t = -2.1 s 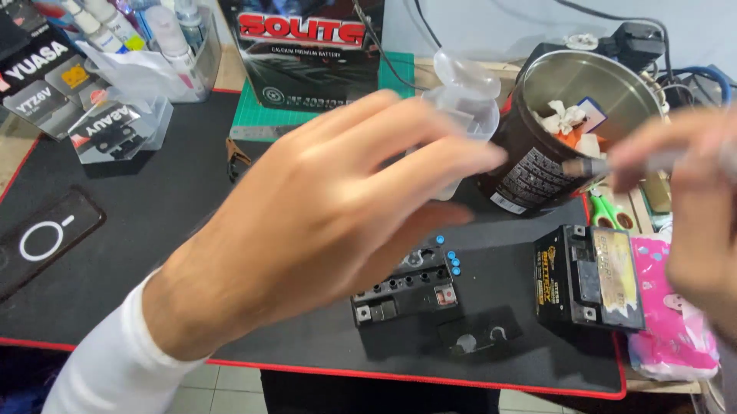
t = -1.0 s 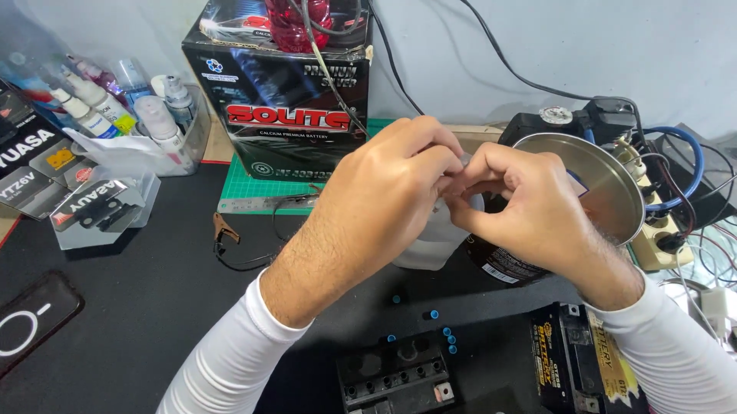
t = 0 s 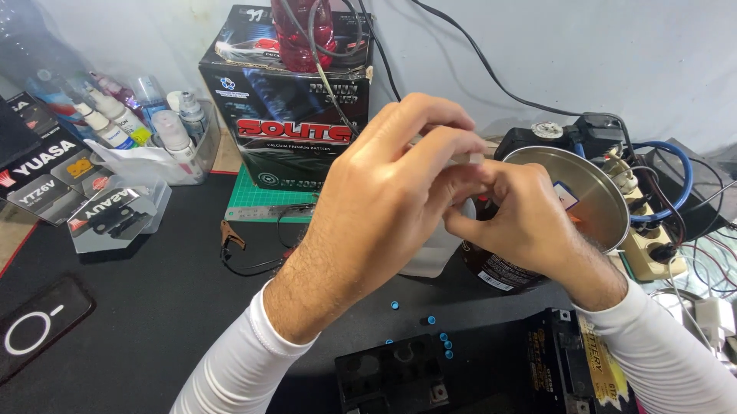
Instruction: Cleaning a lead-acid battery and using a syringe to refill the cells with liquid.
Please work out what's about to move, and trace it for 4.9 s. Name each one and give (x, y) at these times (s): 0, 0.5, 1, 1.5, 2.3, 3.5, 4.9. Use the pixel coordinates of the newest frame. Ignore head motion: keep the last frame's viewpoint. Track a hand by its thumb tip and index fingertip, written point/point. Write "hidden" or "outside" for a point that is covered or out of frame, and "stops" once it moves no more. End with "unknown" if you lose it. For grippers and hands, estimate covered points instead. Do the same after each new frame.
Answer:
thin clear plastic syringe: (454, 186) (454, 186) (450, 188) (444, 190) stops
left hand: (482, 157)/(471, 142) (437, 212)/(444, 177) (437, 207)/(435, 194) (442, 201)/(433, 196) (438, 200)/(432, 199) (435, 215)/(432, 208) (438, 208)/(431, 203)
right hand: (458, 212)/(477, 206) (448, 198)/(452, 192) (479, 160)/(484, 151) (470, 170)/(474, 177) (456, 177)/(457, 182) (498, 181)/(507, 183) (487, 160)/(482, 160)

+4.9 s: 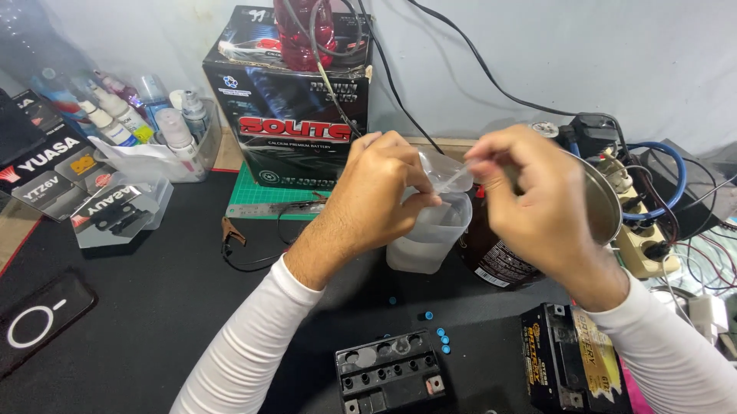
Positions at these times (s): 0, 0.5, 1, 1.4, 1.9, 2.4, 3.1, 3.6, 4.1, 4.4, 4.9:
thin clear plastic syringe: (440, 190) (442, 189) (444, 190) (442, 188) (439, 182) (446, 183) (437, 180) (438, 166) (436, 168) (439, 168) (438, 174)
left hand: (436, 203)/(429, 198) (438, 200)/(431, 199) (440, 200)/(437, 199) (440, 202)/(432, 193) (445, 179)/(452, 168) (443, 185)/(457, 178) (424, 177)/(435, 180) (433, 159)/(442, 144) (420, 246)/(408, 181) (426, 253)/(405, 188) (425, 254)/(403, 188)
right hand: (483, 155)/(478, 155) (502, 141)/(498, 142) (470, 164)/(440, 175) (475, 169)/(437, 181) (459, 178)/(434, 187) (452, 199)/(437, 197) (439, 198)/(422, 186) (441, 167)/(435, 154) (442, 160)/(433, 161) (444, 160)/(433, 162) (448, 161)/(440, 174)

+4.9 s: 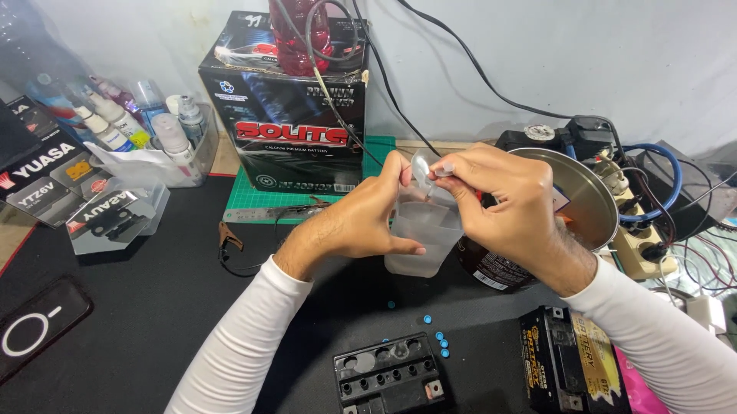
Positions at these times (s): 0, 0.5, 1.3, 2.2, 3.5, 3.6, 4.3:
thin clear plastic syringe: (434, 178) (439, 173) (432, 193) (427, 183) (443, 168) (445, 165) (449, 196)
left hand: (422, 257)/(400, 192) (412, 246)/(403, 187) (434, 190)/(430, 188) (445, 132)/(444, 141) (423, 153)/(440, 124) (414, 177)/(441, 143) (429, 206)/(440, 178)
right hand: (444, 165)/(436, 179) (442, 169)/(437, 168) (430, 196)/(423, 195) (419, 195)/(425, 199) (433, 184)/(439, 177) (436, 180)/(441, 172) (521, 166)/(452, 186)

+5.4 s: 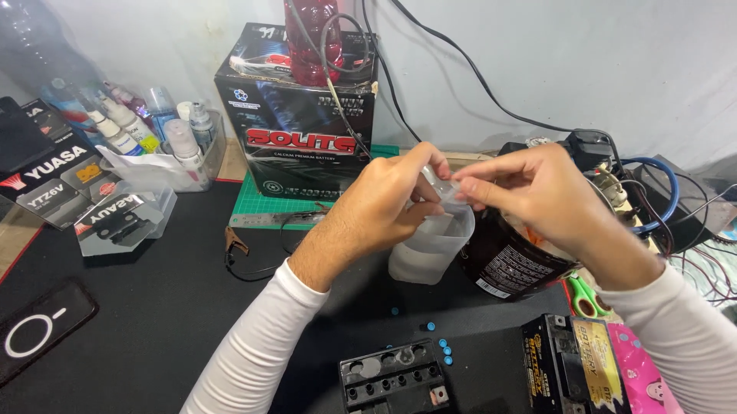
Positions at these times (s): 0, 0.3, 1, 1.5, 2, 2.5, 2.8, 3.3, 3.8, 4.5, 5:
left hand: (432, 213)/(437, 182) (435, 209)/(444, 193) (445, 210)/(441, 200) (445, 212)/(440, 203) (443, 210)/(439, 202) (443, 212)/(440, 202) stops
right hand: (462, 188)/(453, 172) (458, 188)/(459, 177) (486, 181)/(461, 180) (492, 176)/(466, 176) (494, 166)/(475, 169) (507, 158)/(484, 160) (509, 147)/(495, 151) (517, 135)/(510, 143) stops

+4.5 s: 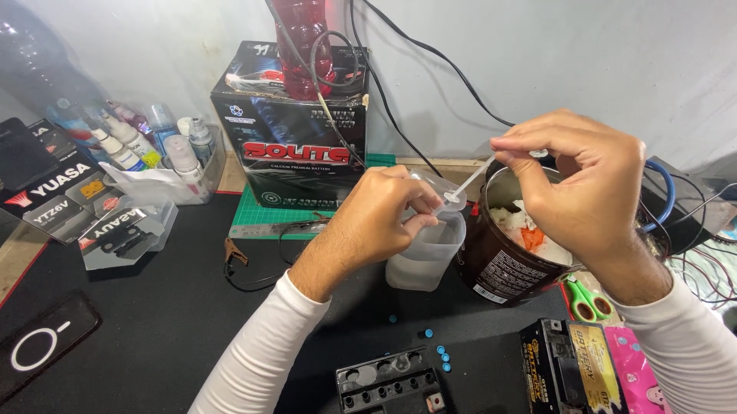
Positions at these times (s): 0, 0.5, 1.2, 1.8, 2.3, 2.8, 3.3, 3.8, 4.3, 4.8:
thin clear plastic syringe: (450, 198) (451, 198) (452, 197) (453, 196) (453, 198) (459, 193) (496, 162) (507, 157) (434, 308) (435, 332)
left hand: (435, 222)/(436, 208) (434, 222)/(436, 208) (435, 221)/(438, 207) (437, 222)/(434, 210) (439, 224)/(434, 212) (447, 220)/(444, 204) (435, 278)/(420, 213) outside/(356, 339) outside/(323, 347) outside/(314, 367)
right hand: (504, 142)/(495, 148) (501, 142)/(494, 146) (503, 139)/(496, 149) (501, 144)/(501, 147) (500, 147)/(504, 143) (457, 203)/(447, 163) (486, 172)/(487, 155) (500, 163)/(503, 143) (441, 303)/(424, 284) (441, 317)/(442, 298)

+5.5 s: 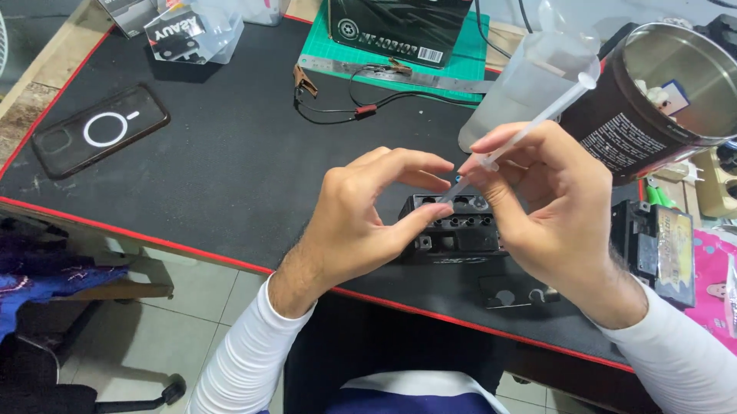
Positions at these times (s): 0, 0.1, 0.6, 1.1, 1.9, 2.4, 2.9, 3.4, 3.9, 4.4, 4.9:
thin clear plastic syringe: (484, 162) (482, 165) (463, 178) (454, 190) (450, 194) stops
left hand: (453, 210)/(448, 169) (452, 211)/(448, 171) (443, 212)/(439, 174) (440, 211)/(438, 187) (432, 215)/(431, 205) stops
right hand: (474, 166)/(481, 153) (473, 167)/(481, 156) (451, 181)/(459, 170) (460, 177)/(517, 104) (491, 142)/(497, 154) (520, 151)/(489, 161) (508, 141)/(480, 176) (471, 156)/(486, 189) (461, 167)/(485, 199) (466, 174)/(479, 204) (493, 180)/(453, 184)

